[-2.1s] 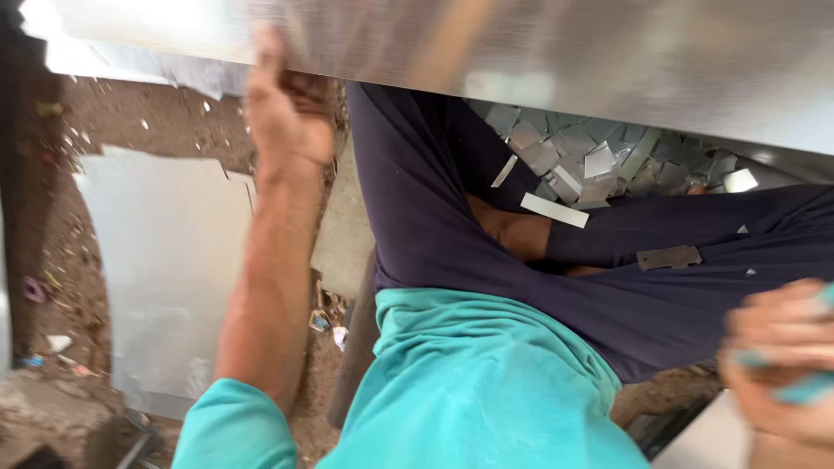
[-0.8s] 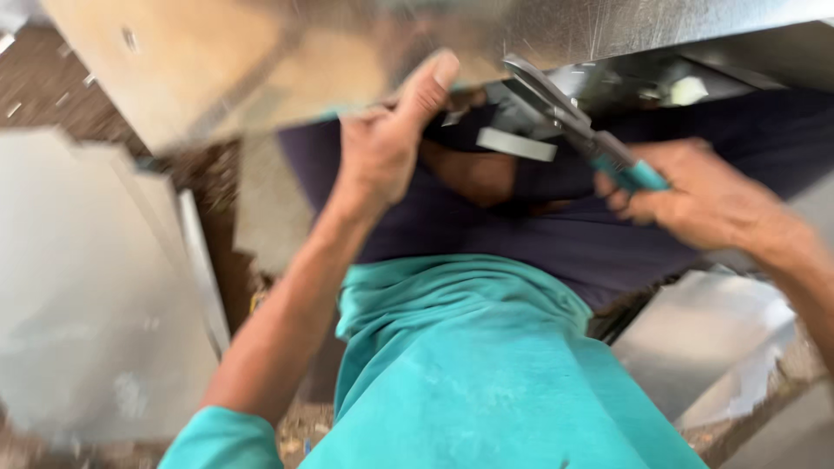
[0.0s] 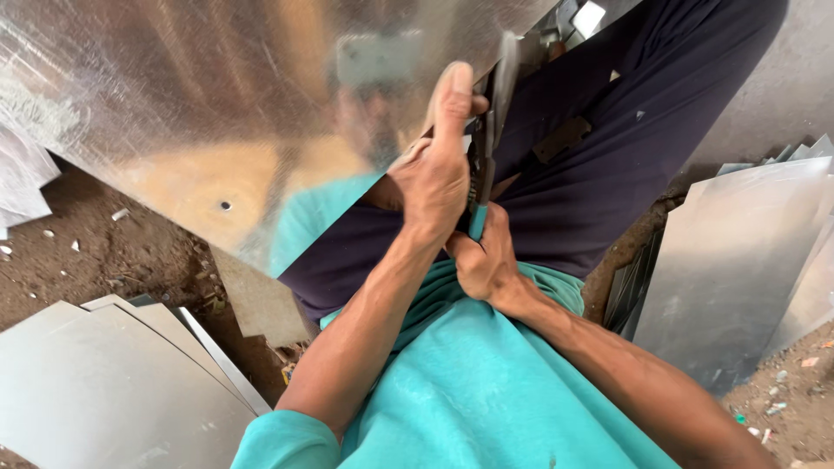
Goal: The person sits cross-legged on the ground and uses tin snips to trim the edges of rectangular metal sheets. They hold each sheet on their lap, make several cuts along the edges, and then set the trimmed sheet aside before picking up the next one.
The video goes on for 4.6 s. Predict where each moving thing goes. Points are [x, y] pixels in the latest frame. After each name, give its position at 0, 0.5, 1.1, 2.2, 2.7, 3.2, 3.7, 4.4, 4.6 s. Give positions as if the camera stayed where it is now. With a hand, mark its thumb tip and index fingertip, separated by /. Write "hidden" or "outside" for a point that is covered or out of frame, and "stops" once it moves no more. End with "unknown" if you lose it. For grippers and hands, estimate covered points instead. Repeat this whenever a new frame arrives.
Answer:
scratched shiny metal sheet: [248, 104] [232, 82] [288, 24] [279, 52] [253, 46] [239, 34] [241, 20] outside outside
teal-handled tin snips: [489, 150] [543, 251] [497, 251] [497, 251] [497, 251] [497, 251] [497, 251] [545, 221] [574, 241]
small dark notched marking gauge: [562, 139] [562, 139] [562, 139] [553, 116] [507, 30] [514, 6] outside [578, 131] [578, 131]
left hand: [446, 85]/[443, 63] [463, 54]/[456, 53] [122, 152]/[134, 149] [365, 111]/[369, 123] [402, 105]/[409, 88] [396, 86]/[404, 74] [407, 89]/[417, 81] [343, 79]/[343, 79] [521, 43]/[525, 38]
right hand: [454, 231]/[463, 233] [563, 299]/[573, 283] outside [535, 123]/[530, 105] [502, 53]/[510, 45] [441, 66]/[430, 63] [535, 3]/outside [579, 283]/[599, 237] [581, 279]/[577, 259]

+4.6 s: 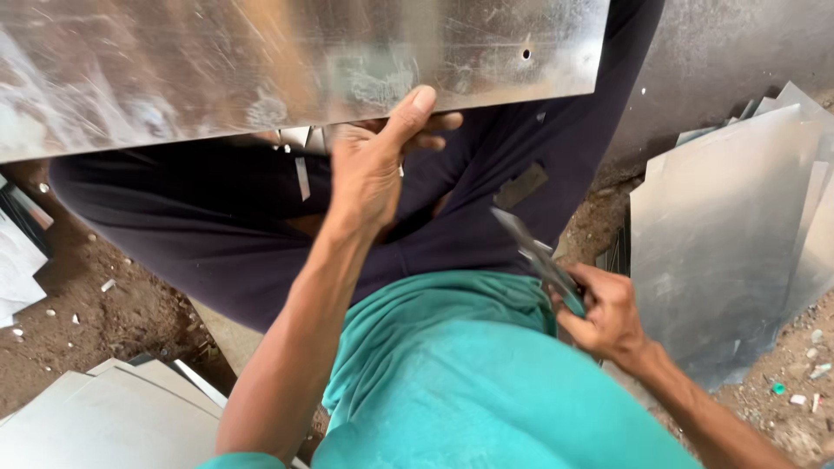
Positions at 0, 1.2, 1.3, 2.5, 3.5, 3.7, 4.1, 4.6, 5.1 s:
scratched shiny metal sheet: [287, 65] [336, 53] [353, 49] [109, 145] [94, 138] [74, 132] [74, 132] outside outside
teal-handled tin snips: [541, 261] [506, 197] [501, 252] [324, 195] [308, 196] [327, 188] [416, 164] [279, 163] [267, 129]
small rectangular metal strip: hidden hidden hidden hidden [206, 224] [170, 233] hidden hidden hidden
left hand: [422, 105]/[430, 96] [482, 68]/[490, 51] [384, 123]/[390, 100] [154, 239]/[169, 229] [230, 247]/[243, 241] [181, 249]/[171, 243] [150, 229]/[139, 212] [45, 262]/[47, 229] [29, 270]/[32, 239]
right hand: [555, 297]/[548, 277] [488, 278]/[482, 272] [501, 286]/[498, 280] [372, 246]/[362, 241] [363, 235]/[358, 228] [378, 225]/[377, 216] [445, 207]/[440, 206] [350, 207]/[312, 193] [322, 148]/[323, 144]

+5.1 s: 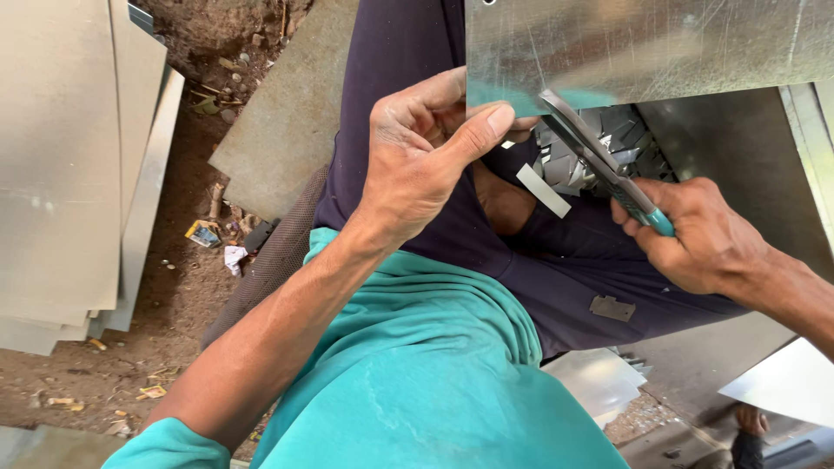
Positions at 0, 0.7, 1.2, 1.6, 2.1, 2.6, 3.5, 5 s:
scratched shiny metal sheet: [639, 50] [652, 40] [669, 52] [649, 65] [617, 80] [614, 96] [748, 19] outside
teal-handled tin snips: [607, 167] [643, 261] [670, 246] [658, 242] [603, 226] [581, 214] outside outside
left hand: [501, 115]/[510, 89] [685, 186]/[680, 171] [689, 188]/[683, 176] [675, 192]/[666, 183] [605, 151]/[595, 147] [582, 140]/[585, 124] [626, 157]/[620, 175] [691, 203]/[685, 198]
right hand: [642, 228]/[627, 219] [556, 319]/[547, 262] [559, 293]/[560, 250] [546, 281]/[545, 252] [588, 297]/[577, 283] [588, 277]/[580, 271] [530, 367]/[526, 352] [761, 446]/[764, 442]

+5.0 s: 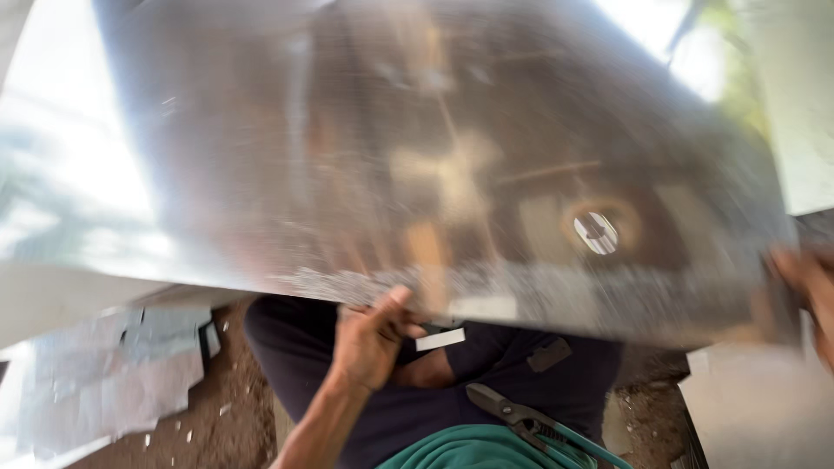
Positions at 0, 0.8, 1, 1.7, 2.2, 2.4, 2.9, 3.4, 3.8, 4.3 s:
scratched shiny metal sheet: [404, 156] [411, 71] [411, 71] [411, 71] [411, 71] [411, 71] [411, 71] hidden hidden hidden
smooth shiny metal sheet: [800, 104] [800, 104] [800, 104] outside outside outside [696, 216] [466, 190] [386, 202] [386, 202]
small dark notched marking gauge: [549, 354] [549, 354] [549, 354] [549, 354] [549, 354] [549, 354] [549, 354] [549, 354] [549, 354] [608, 231]
left hand: [398, 291]/[404, 285] [435, 267]/[436, 278] [438, 290]/[444, 296] outside/[808, 178] outside/[823, 155] outside [668, 229]/[650, 212] [340, 294]/[348, 295] [365, 298]/[366, 322] [462, 218]/[522, 182]
right hand: [785, 288]/[792, 279] [826, 99]/outside [804, 181]/[769, 187] outside outside outside/[820, 412] [826, 392]/[804, 395] [749, 252]/[758, 257] [576, 279]/[576, 268] [603, 239]/[613, 227]

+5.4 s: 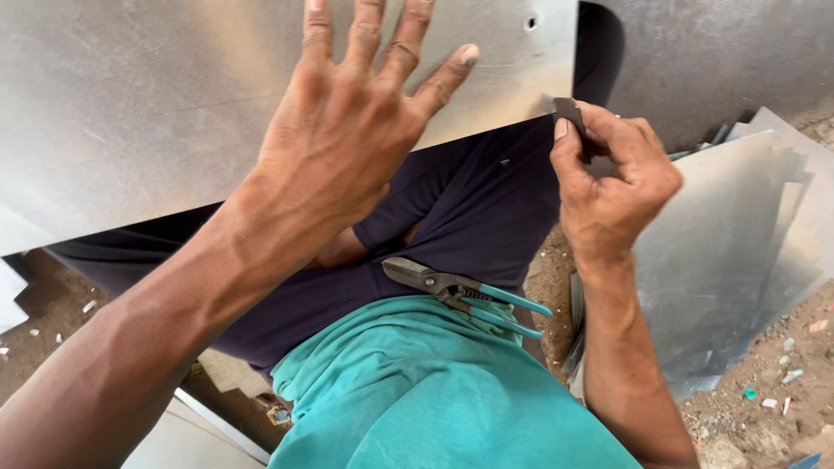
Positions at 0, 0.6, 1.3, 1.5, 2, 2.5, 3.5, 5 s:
smooth shiny metal sheet: [222, 98] [222, 98] [149, 325] [144, 319] [140, 325] [171, 254] [211, 216] [194, 161]
teal-handled tin snips: [463, 292] [463, 292] [539, 265] [493, 223] [472, 226] [507, 216] [456, 231] [480, 217]
small dark notched marking gauge: [571, 124] [578, 137] [527, 183] stops
left hand: [392, 121]/[472, 55] [451, 188]/[486, 122] [172, 336]/[171, 296] [257, 336]/[279, 310] [244, 345]/[277, 311] [291, 252]/[316, 226] [354, 216]/[365, 195] [394, 156]/[411, 150]
right hand: [566, 120]/[575, 106] [566, 156]/[573, 145] [531, 314]/[526, 300] [521, 318]/[482, 274] [475, 309]/[457, 281] [489, 338]/[454, 277] [412, 321]/[400, 301] [448, 323]/[422, 269]

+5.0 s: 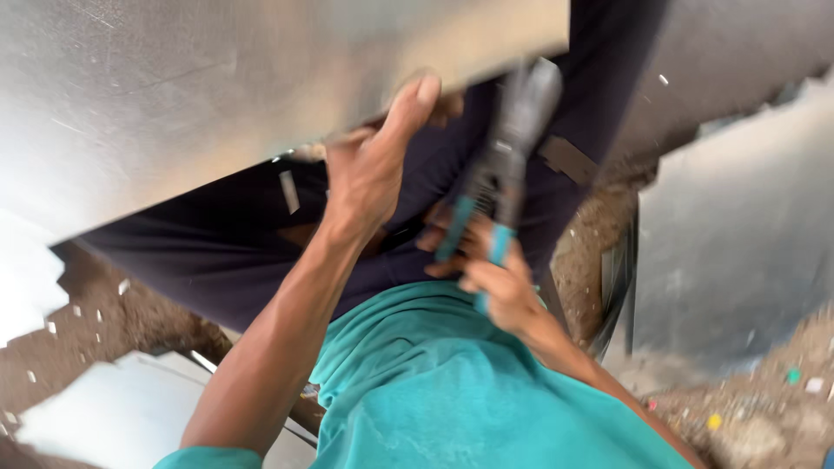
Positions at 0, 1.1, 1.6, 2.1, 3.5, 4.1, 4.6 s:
smooth shiny metal sheet: [235, 85] [269, 63] [271, 118] [280, 111] [236, 143] [229, 132] [230, 141]
teal-handled tin snips: [498, 182] [493, 146] [500, 156] [463, 145] [528, 169] [473, 154] [492, 153]
left hand: [426, 98]/[441, 95] [475, 60]/[488, 63] [317, 193]/[279, 155] [319, 182]/[262, 139] [339, 150]/[348, 143] [413, 101]/[415, 79] [379, 116]/[393, 105]
right hand: [473, 278]/[445, 225] [463, 240]/[445, 216] [560, 212]/[519, 178] [518, 195]/[484, 158] [546, 261]/[517, 231] [467, 240]/[455, 231] [527, 235]/[509, 220]

